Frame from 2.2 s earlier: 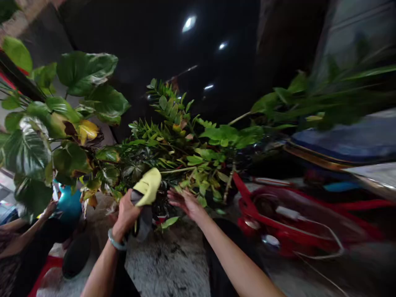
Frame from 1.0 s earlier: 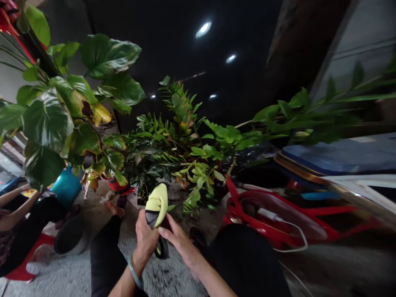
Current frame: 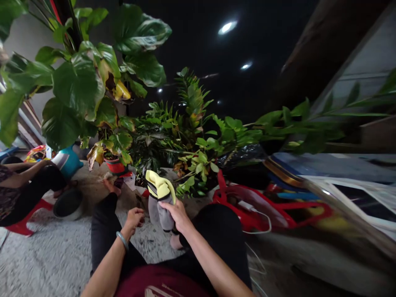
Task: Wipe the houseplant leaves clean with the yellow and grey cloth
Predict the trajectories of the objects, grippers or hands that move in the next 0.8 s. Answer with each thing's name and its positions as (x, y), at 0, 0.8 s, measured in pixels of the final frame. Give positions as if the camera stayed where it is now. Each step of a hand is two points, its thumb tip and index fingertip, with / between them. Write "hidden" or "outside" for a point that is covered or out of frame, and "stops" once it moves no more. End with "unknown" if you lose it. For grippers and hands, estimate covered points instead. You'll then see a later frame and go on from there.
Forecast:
yellow and grey cloth: (161, 196) (167, 209)
left hand: (149, 211)/(145, 211) (150, 222)/(154, 218)
right hand: (159, 200)/(161, 195) (165, 212)/(167, 210)

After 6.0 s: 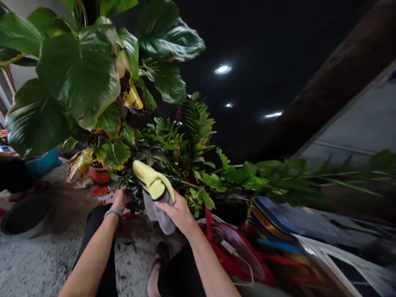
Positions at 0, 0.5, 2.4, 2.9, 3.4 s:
yellow and grey cloth: (157, 191) (179, 192) (154, 189) (180, 192) (177, 186)
right hand: (156, 205)/(154, 193) (176, 198)/(178, 196) (152, 204)/(153, 190) (171, 204)/(174, 198) (166, 203)/(168, 195)

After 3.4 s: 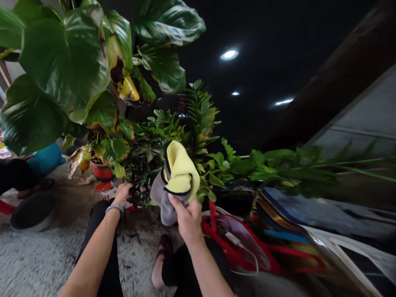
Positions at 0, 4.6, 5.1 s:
yellow and grey cloth: (177, 179) (146, 211) (142, 206)
left hand: (135, 185)/(132, 186) (133, 175)/(130, 175) (129, 176)/(127, 175)
right hand: (165, 196)/(168, 189) (152, 217)/(147, 200) (148, 206)/(143, 190)

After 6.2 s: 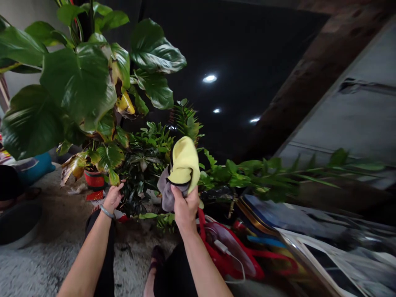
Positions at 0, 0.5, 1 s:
yellow and grey cloth: (181, 173) (179, 171) (174, 183)
right hand: (170, 184)/(179, 178) (168, 182)/(177, 174) (167, 193)/(171, 184)

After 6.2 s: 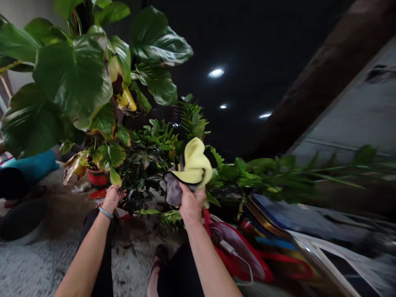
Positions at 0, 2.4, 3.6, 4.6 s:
yellow and grey cloth: (190, 172) (130, 207) (141, 206) (140, 225)
right hand: (176, 182)/(185, 175) (138, 214)/(134, 198) (147, 213)/(145, 196) (147, 228)/(144, 210)

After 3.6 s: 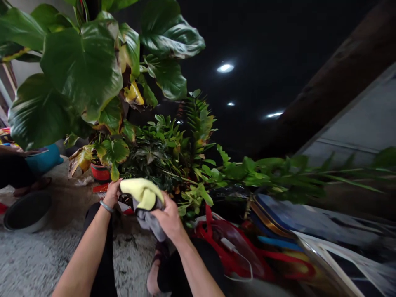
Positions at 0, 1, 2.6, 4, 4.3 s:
yellow and grey cloth: (145, 201) (144, 220) (152, 186) (137, 200) (160, 172)
right hand: (151, 209)/(150, 192) (150, 223)/(147, 206) (153, 196)/(158, 181) (144, 205)/(144, 190) (156, 186)/(165, 173)

